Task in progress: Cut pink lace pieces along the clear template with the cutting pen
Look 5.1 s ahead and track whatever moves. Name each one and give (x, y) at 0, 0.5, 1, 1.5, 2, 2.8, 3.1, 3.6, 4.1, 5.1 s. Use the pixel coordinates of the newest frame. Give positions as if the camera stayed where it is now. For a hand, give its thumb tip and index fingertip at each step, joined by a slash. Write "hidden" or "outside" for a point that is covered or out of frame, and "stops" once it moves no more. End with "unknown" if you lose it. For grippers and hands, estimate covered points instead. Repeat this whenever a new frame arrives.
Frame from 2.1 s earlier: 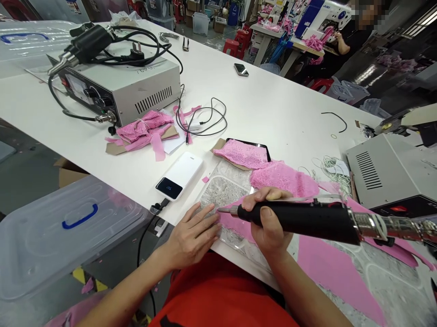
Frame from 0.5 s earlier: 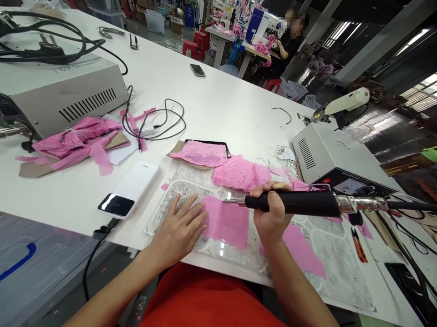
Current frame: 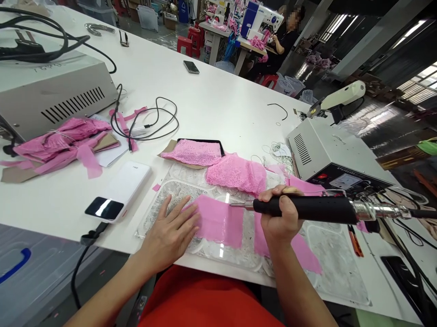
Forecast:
black cutting pen: (314, 208) (330, 211) (347, 232) (343, 231) (356, 241) (391, 247) (378, 235) (364, 227) (360, 225) (370, 235)
left hand: (194, 224)/(203, 217) (194, 223)/(204, 217) (218, 253)/(229, 246) (232, 263)/(242, 254) (232, 266)/(243, 259) (243, 264)/(253, 258) (266, 252)/(269, 240) (264, 243)/(266, 230) (263, 244)/(266, 230) (261, 272)/(269, 259)
right hand: (280, 197)/(285, 195) (291, 197)/(296, 196) (306, 218)/(309, 211) (305, 218)/(307, 214) (312, 229)/(313, 222) (338, 227)/(341, 222) (335, 216)/(339, 212) (329, 211)/(331, 209) (326, 209)/(328, 207) (332, 223)/(330, 219)

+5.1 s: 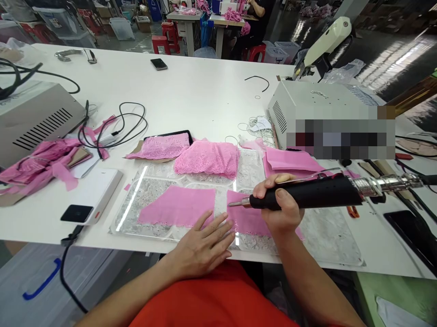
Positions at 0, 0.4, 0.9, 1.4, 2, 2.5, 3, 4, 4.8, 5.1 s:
black cutting pen: (313, 193) (310, 191) (312, 196) (386, 200) (403, 212) (393, 205) (378, 205) (346, 196) (330, 191) (395, 205)
left hand: (228, 250)/(236, 236) (227, 249)/(235, 236) (225, 248)/(234, 235) (225, 239)/(235, 231) (232, 214)/(237, 203) stops
right hand: (277, 189)/(278, 185) (272, 188)/(275, 185) (277, 197)/(277, 191) (327, 192)/(327, 186) (350, 193)/(356, 191) (343, 192)/(349, 191) (327, 191)/(333, 189) (302, 185)/(309, 184) (288, 181)/(294, 181) (339, 189)/(344, 186)

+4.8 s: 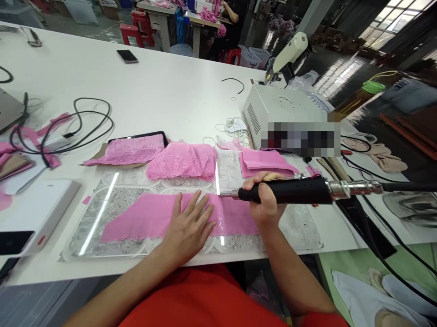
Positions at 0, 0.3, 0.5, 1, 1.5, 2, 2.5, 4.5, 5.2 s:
black cutting pen: (294, 191) (337, 200) (368, 225) (356, 220) (355, 220) (373, 230) (367, 228) (314, 237) (314, 237)
pink lined lace panel: (238, 216) (238, 216) (238, 216) (238, 216) (238, 216) (238, 216) (238, 216) (194, 213) (162, 223)
left hand: (212, 220)/(214, 208) (212, 219)/(216, 206) (217, 223)/(222, 210) (218, 224)/(221, 210) (219, 224)/(222, 210) (215, 221)/(224, 210) (216, 221)/(223, 209) (166, 195)/(164, 203) (109, 232)/(114, 237)
right hand: (259, 183)/(265, 183) (301, 188)/(305, 185) (332, 207)/(335, 204) (325, 205)/(327, 202) (324, 205)/(327, 202) (336, 212)/(339, 208) (333, 212)/(338, 210) (257, 254)/(256, 244) (194, 207)/(199, 208)

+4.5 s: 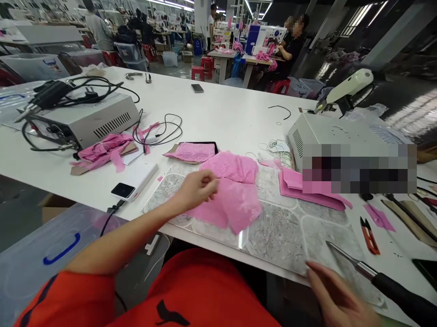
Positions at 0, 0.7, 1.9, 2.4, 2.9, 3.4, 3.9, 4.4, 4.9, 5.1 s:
pink lined lace panel: (238, 203) (206, 207) (201, 205) (197, 178) (187, 152) stops
left hand: (220, 182)/(216, 189) (174, 199)/(175, 204) (170, 212)/(175, 205) (166, 163)/(167, 169) (169, 153)/(169, 157) (211, 178)/(212, 169) (230, 180)/(226, 172) (221, 170)/(222, 170) (210, 164)/(213, 165) (201, 168)/(206, 168)
right hand: (289, 264)/(289, 258) (232, 204)/(235, 207) (226, 229)/(221, 225) (217, 162)/(225, 170) (210, 153)/(208, 155) (241, 182)/(239, 175) (246, 175)/(243, 177) (247, 178)/(244, 177) (248, 174)/(242, 171) (253, 181)/(246, 179)

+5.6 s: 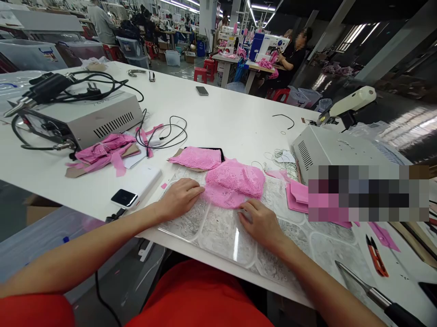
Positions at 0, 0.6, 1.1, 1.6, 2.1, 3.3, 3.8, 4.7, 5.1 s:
pink lace piece: (225, 193) (223, 200) (225, 186) (223, 184) (223, 185) (217, 206) (216, 206) (214, 205) (205, 209)
left hand: (199, 191)/(204, 191) (200, 193)/(206, 197) (212, 181)/(203, 189) (209, 178)/(201, 187) (208, 178)/(202, 187) (193, 211)/(198, 213) unknown
right hand: (241, 211)/(238, 208) (236, 216)/(233, 217) (231, 200)/(229, 199) (230, 198)/(227, 199) (232, 198)/(226, 197) (241, 223)/(239, 227) (249, 206)/(244, 204) (234, 206)/(236, 207) (248, 207)/(246, 208)

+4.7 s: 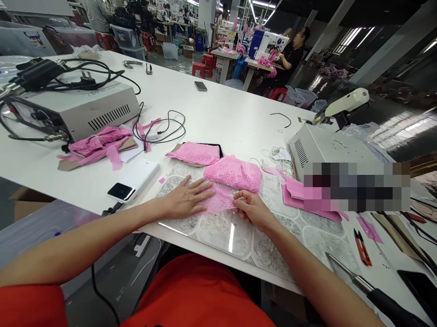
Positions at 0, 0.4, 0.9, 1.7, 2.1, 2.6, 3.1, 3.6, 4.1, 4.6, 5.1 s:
pink lace piece: (213, 200) (204, 203) stops
pink lace piece: hidden hidden hidden (237, 170) (239, 171) (248, 175) (267, 231) (274, 232) stops
left hand: (206, 208)/(216, 193) (205, 214)/(216, 201) (225, 186)/(223, 178) (221, 168)/(227, 168) (228, 165)/(234, 166) (248, 164)/(242, 169) (260, 226)/(261, 227) (256, 242)/(264, 238) (239, 234)/(254, 226) (241, 214)/(250, 212) (301, 192)/(299, 185)
right hand: (233, 201)/(235, 202) (246, 202)/(244, 203) (238, 186)/(237, 185) (245, 177)/(244, 179) (240, 176)/(241, 167) (270, 164)/(262, 169) (292, 236)/(289, 244) (310, 250)/(308, 250) (304, 260)/(300, 244) (321, 230)/(314, 222) (340, 227)/(329, 222)

